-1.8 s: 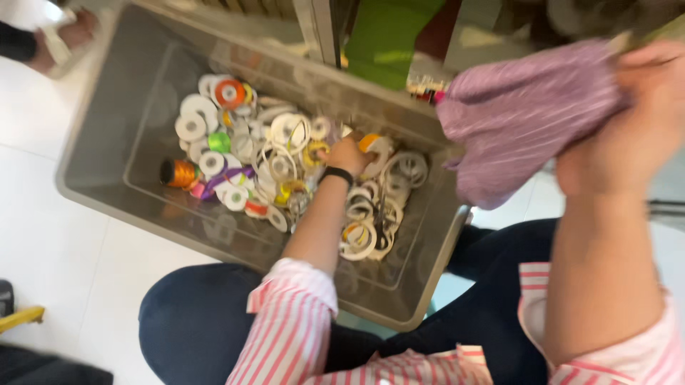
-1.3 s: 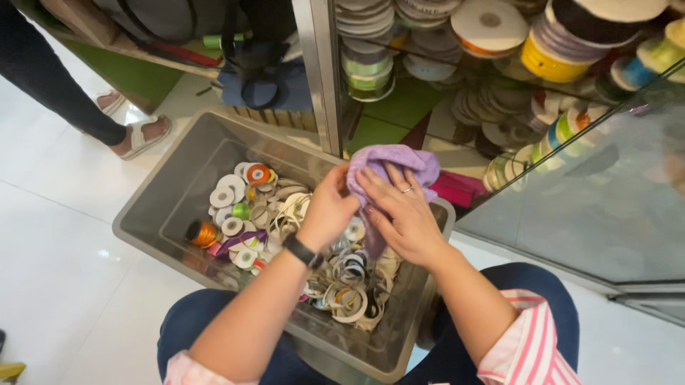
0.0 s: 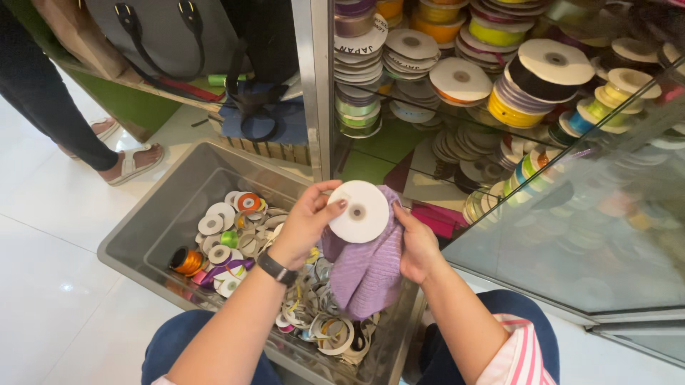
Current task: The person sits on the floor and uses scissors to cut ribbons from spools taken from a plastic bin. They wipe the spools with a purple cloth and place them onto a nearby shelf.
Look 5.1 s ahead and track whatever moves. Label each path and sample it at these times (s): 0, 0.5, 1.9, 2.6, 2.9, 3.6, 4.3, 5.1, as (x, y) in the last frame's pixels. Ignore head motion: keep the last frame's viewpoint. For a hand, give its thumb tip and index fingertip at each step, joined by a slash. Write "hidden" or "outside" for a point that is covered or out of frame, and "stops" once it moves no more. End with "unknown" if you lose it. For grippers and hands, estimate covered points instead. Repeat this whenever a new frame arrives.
purple cloth: (366, 262) (380, 241) (391, 230) (398, 222) (398, 221) (386, 224) (373, 237) (341, 235)
wide orange ribbon spool with white sides: (358, 212) (344, 194) (470, 75) (470, 72) (471, 70) (464, 71) stops
left hand: (345, 206)/(338, 189) (341, 202)/(324, 181) (441, 98)/(468, 74) (459, 102)/(475, 76) (467, 117)/(477, 69) (343, 237)/(324, 193) (369, 260)/(356, 225) (330, 250)/(335, 242)
right hand: (394, 212)/(384, 212) (409, 206)/(402, 200) (419, 197)/(418, 197) (429, 192)/(424, 193) (431, 192)/(426, 194) (385, 214)/(388, 206) (382, 213)/(377, 207) (474, 81)/(493, 38)

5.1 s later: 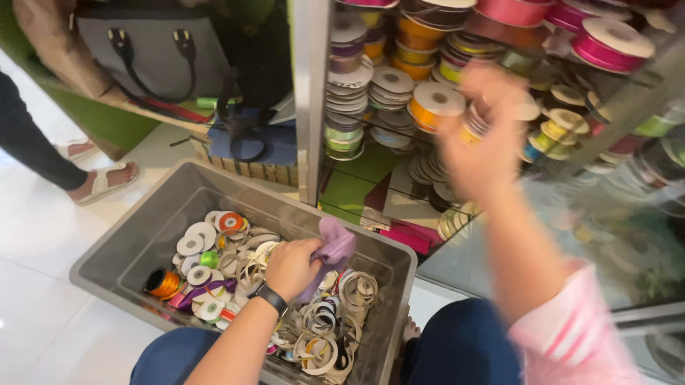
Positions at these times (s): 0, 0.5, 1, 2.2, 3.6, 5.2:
dark brown ribbon spool: (437, 11) (437, 11) (437, 11) (508, 30) outside hidden
left hand: (319, 266)/(324, 259) (318, 264)/(323, 256) (321, 263)/(325, 254) (320, 263)/(326, 253) (319, 261)/(324, 253) (339, 328)/(347, 320)
right hand: (453, 118)/(467, 86) outside (560, 11)/(565, 2) outside (428, 24)/outside unknown

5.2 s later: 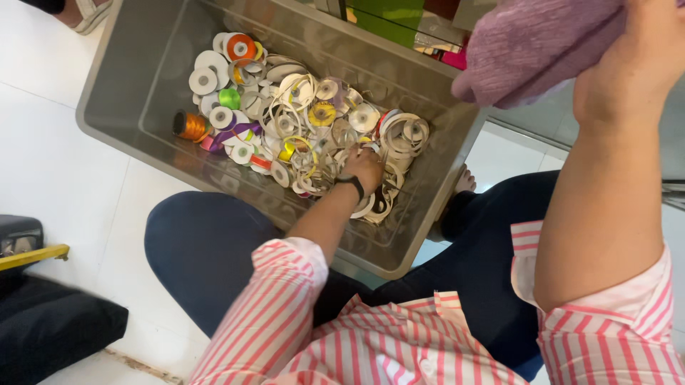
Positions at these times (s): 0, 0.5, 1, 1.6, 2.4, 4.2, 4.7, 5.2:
purple cloth: hidden hidden (500, 73) (502, 107) (468, 127) (431, 162) stops
black-handled scissors: (379, 200) (379, 200) (379, 200) (389, 113) (327, 126) (319, 167) stops
left hand: (372, 174)/(384, 164) (370, 183)/(377, 164) (371, 192)/(361, 184) (359, 125)/(365, 113) (319, 128)/(313, 127) (348, 132)/(350, 143) (321, 162)/(327, 144) (352, 124)/(353, 102)

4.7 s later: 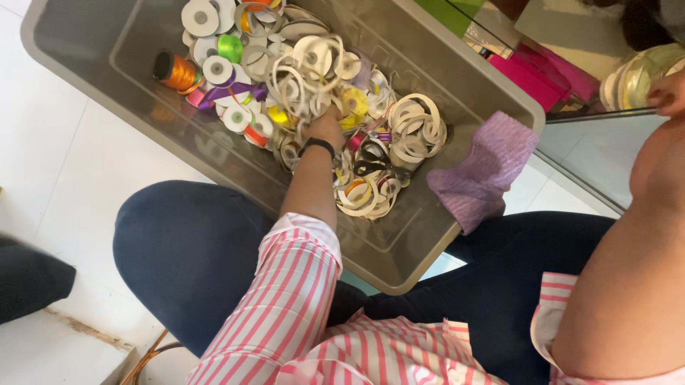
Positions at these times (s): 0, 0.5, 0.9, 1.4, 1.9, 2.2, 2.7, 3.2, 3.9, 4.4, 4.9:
yellow ribbon spool with white sides: hidden (397, 120) (433, 78) (489, 35) (486, 43) (532, 26) (528, 26) outside (510, 40) outside outside
thin white spool with green ribbon: hidden hidden (424, 103) (462, 73) (458, 74) (445, 83) (454, 86) (505, 38) (423, 69) (381, 13) (380, 30)
left hand: (333, 145)/(342, 126) (397, 123)/(398, 93) (409, 142)/(424, 36) (437, 97)/outside (434, 94)/(423, 27) (437, 107)/(443, 19) (432, 121)/(422, 81) (400, 65)/(372, 26) (424, 92)/(396, 53) (382, 28)/(349, 6) (391, 45)/(363, 18)
right hand: outside/(665, 113) (498, 118)/(527, 54) (434, 139)/(477, 42) (473, 108)/(547, 42) (467, 114)/(553, 36) (550, 71)/(590, 25) (549, 75)/(597, 31) (477, 105)/(517, 38) (489, 96)/(534, 50) (600, 22)/(638, 4) outside

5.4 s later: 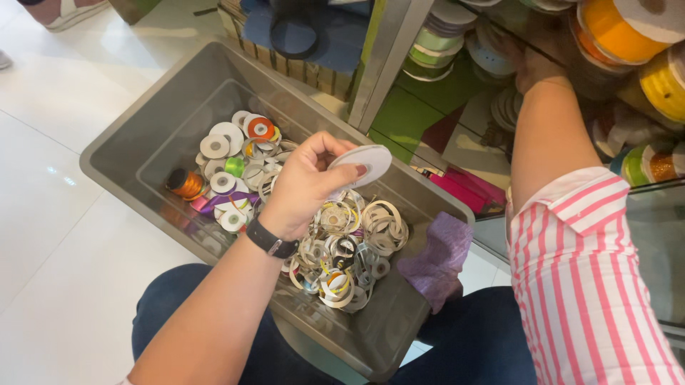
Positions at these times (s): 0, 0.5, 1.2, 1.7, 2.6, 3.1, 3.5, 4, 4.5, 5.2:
black-handled scissors: (344, 252) (344, 252) (344, 252) (344, 252) (344, 252) (344, 252) (350, 241) (361, 220) (405, 215) (447, 191)
thin white spool with green ribbon: (359, 167) (389, 167) (426, 202) (464, 126) hidden hidden hidden hidden hidden hidden
left hand: (365, 176)/(345, 168) (393, 188)/(379, 169) (420, 223)/(412, 200) (401, 195)/(385, 164) (347, 146)/(337, 128) (345, 226)/(358, 227) (339, 270)/(351, 247) (359, 230)/(355, 223) (341, 172)/(329, 155) (300, 223)/(292, 213)
right hand: (506, 21)/(525, 18) (442, 182)/(452, 134) (446, 209)/(455, 197) (482, 150)/(491, 145) (442, 127)/(458, 112) (493, 180)/(505, 176) (471, 178)/(481, 195) (414, 233)/(408, 198) (404, 228)/(393, 224) (422, 211)/(418, 201)

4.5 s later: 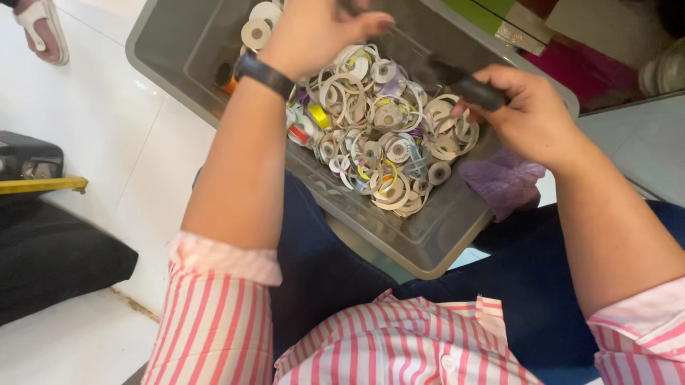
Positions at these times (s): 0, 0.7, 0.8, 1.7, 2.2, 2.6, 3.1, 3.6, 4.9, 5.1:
black-handled scissors: (471, 90) (541, 51) (534, 52) (545, 61) (533, 66) (529, 57) (521, 54) outside outside (638, 42)
stack of neon yellow and orange ribbon spools: hidden hidden hidden hidden hidden hidden hidden (429, 57) (574, 60) (512, 47)
loose purple ribbon: (278, 95) (278, 95) (278, 95) (278, 83) (269, 68) (278, 81) (266, 79) (434, 100) hidden hidden
left hand: (387, 34)/(372, 8) (349, 118)/(341, 107) (364, 137)/(371, 126) (294, 128)/(292, 130) (257, 56)/(270, 68) (250, 69)/(276, 101) (269, 58)/(282, 71) (417, 94)/(428, 44) (500, 165)/outside (490, 132)/outside
right hand: (468, 111)/(454, 105) (497, 86)/(494, 73) (494, 86)/(491, 74) (506, 99)/(500, 86) (496, 101)/(488, 93) (495, 93)/(486, 84) (487, 96)/(478, 88) (524, 51)/(537, 27) (535, 104)/(550, 100) (520, 91)/(530, 59)

